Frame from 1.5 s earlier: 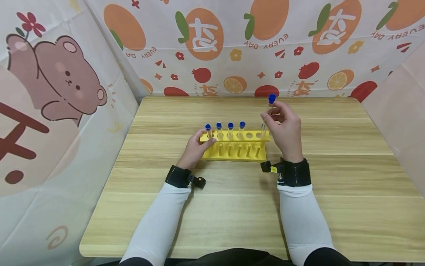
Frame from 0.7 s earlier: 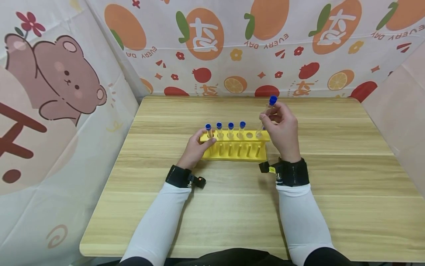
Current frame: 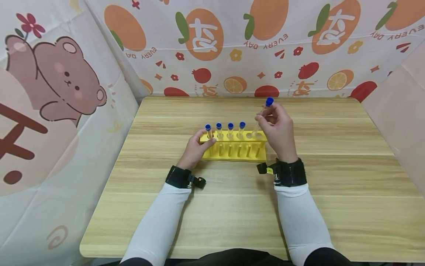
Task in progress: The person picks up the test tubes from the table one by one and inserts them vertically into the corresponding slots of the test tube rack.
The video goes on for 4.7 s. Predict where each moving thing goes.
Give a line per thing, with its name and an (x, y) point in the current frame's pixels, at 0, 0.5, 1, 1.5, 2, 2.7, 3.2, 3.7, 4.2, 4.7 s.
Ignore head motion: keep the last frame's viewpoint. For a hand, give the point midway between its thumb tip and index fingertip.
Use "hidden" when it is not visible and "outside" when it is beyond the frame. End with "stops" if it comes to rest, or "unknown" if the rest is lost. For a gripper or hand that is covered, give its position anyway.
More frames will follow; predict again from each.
clear test tube with blue cap: (262, 118) (259, 119) (257, 119) (256, 121) (254, 123) (253, 124) (253, 127) (251, 127) (251, 128) (251, 132)
right hand: (249, 110) (246, 112) (245, 113) (243, 114) (242, 118) (240, 120) (240, 123) (239, 124) (239, 124) (238, 129)

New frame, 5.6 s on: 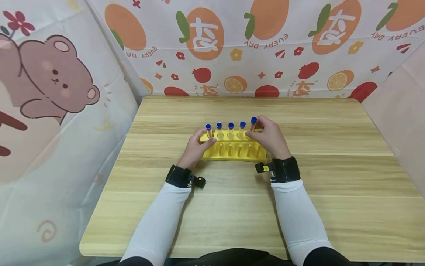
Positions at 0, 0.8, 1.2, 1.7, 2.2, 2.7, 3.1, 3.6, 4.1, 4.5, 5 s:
right hand: (238, 131) (238, 129) (238, 129) (238, 127) (237, 123) (235, 123) (234, 124) (234, 123) (236, 119) (237, 117) (247, 109)

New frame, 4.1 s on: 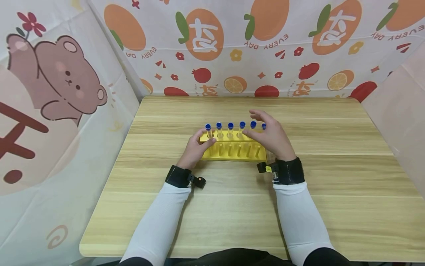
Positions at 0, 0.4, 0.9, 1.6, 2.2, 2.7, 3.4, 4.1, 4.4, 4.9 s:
right hand: (235, 120) (236, 118) (246, 111) (261, 103) unknown

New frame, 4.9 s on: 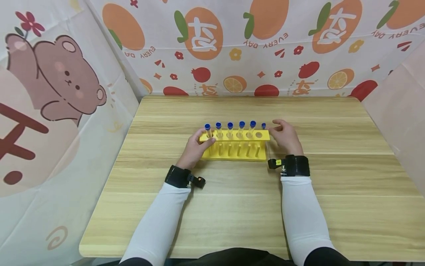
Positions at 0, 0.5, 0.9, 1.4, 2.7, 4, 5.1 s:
clear test tube with blue cap: (266, 143) (266, 143) (266, 143) (266, 143) (269, 142) (277, 126) (274, 113)
right hand: (260, 123) (259, 129) (259, 131) (259, 133) (260, 132) (265, 122) (260, 110)

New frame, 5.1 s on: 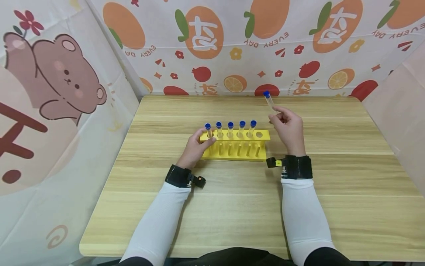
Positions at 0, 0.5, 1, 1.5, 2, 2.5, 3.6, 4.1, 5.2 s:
clear test tube with blue cap: (274, 112) (273, 112) (271, 112) (270, 112) (270, 112) (271, 112) (268, 115) (266, 117) (265, 118)
right hand: (260, 110) (259, 108) (258, 108) (258, 108) (257, 108) (258, 108) (254, 113) (251, 115) (251, 116)

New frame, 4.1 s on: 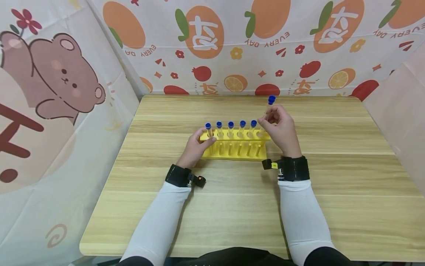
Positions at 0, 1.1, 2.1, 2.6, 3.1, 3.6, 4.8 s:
clear test tube with blue cap: (266, 117) (265, 119) (263, 125) (262, 127) (262, 128) (262, 130) (260, 133)
right hand: (252, 115) (251, 116) (250, 122) (248, 124) (248, 125) (247, 127) (247, 132)

